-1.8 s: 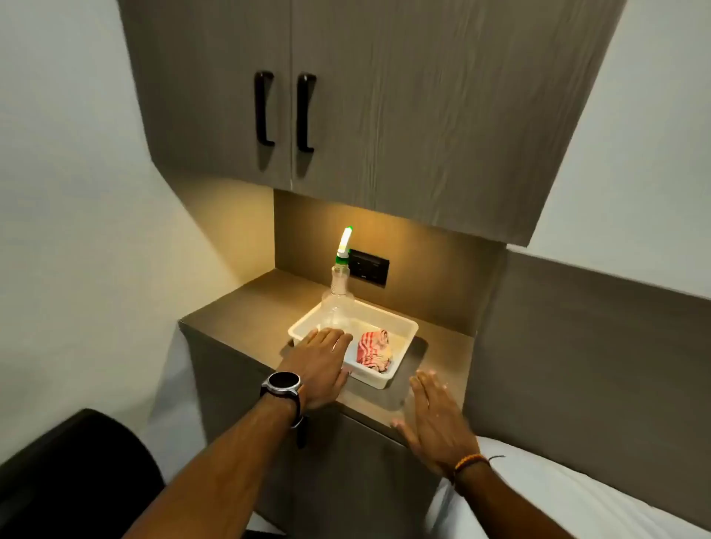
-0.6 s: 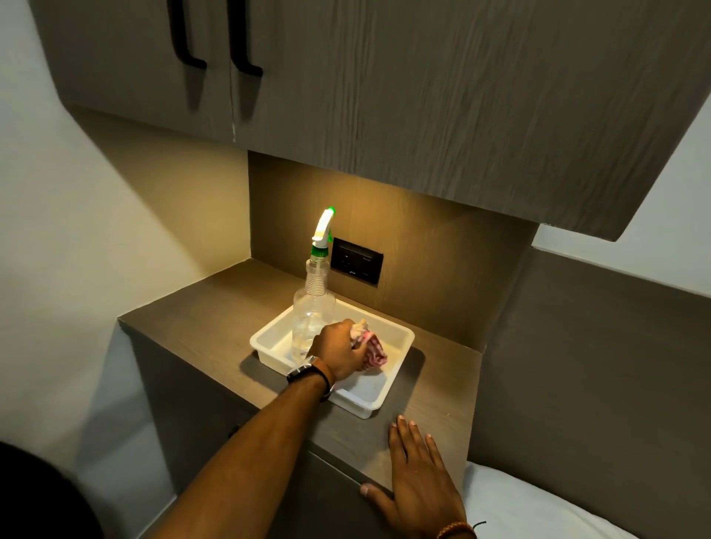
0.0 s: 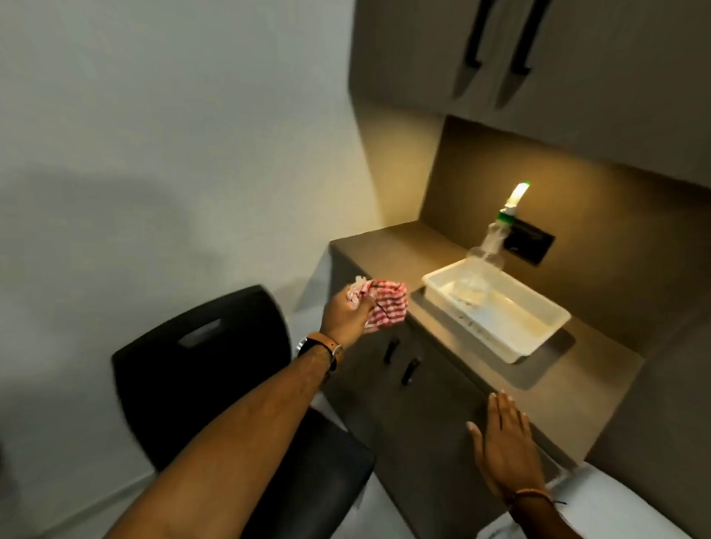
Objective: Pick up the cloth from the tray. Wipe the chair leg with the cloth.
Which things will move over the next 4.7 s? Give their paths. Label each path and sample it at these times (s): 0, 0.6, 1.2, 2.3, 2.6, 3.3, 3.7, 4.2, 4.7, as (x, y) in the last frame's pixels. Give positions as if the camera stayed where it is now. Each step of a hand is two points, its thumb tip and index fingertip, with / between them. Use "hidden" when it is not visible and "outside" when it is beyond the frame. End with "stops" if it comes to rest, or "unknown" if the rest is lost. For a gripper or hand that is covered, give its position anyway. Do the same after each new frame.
red and white checked cloth: (380, 302) (130, 533) outside outside outside outside (127, 504) (158, 480) (160, 474)
left hand: (372, 294)/(369, 291) outside outside outside unknown
right hand: (468, 420)/(494, 394) outside/(182, 525) outside outside unknown

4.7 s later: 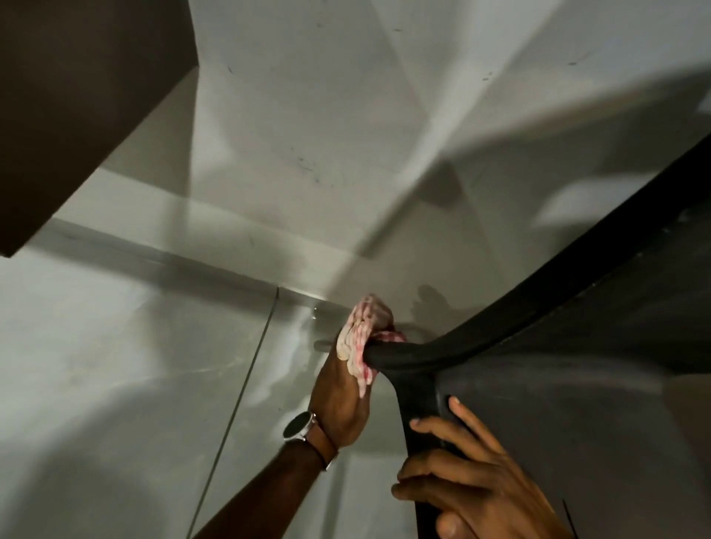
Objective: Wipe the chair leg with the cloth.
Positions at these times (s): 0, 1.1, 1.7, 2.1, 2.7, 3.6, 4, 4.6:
red and white checked cloth: (366, 337) (333, 334) (329, 335) (327, 336) (341, 335) (333, 331) (317, 335) (336, 340)
left hand: (372, 362)/(362, 320) (326, 359)/(337, 323) unknown
right hand: (422, 471)/(396, 477) (429, 455)/(383, 458) unknown

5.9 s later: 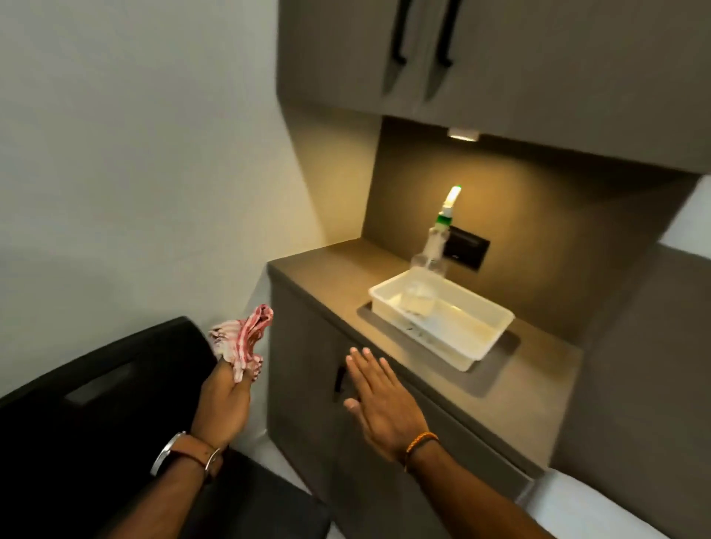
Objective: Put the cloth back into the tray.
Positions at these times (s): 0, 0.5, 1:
red and white checked cloth: (241, 339) (449, 293) (472, 323)
left hand: (254, 364)/(251, 342) (448, 315)/(450, 312) (471, 330)/(461, 312)
right hand: (346, 397)/(351, 355) (462, 415)/(495, 379) (460, 415)/(490, 375)

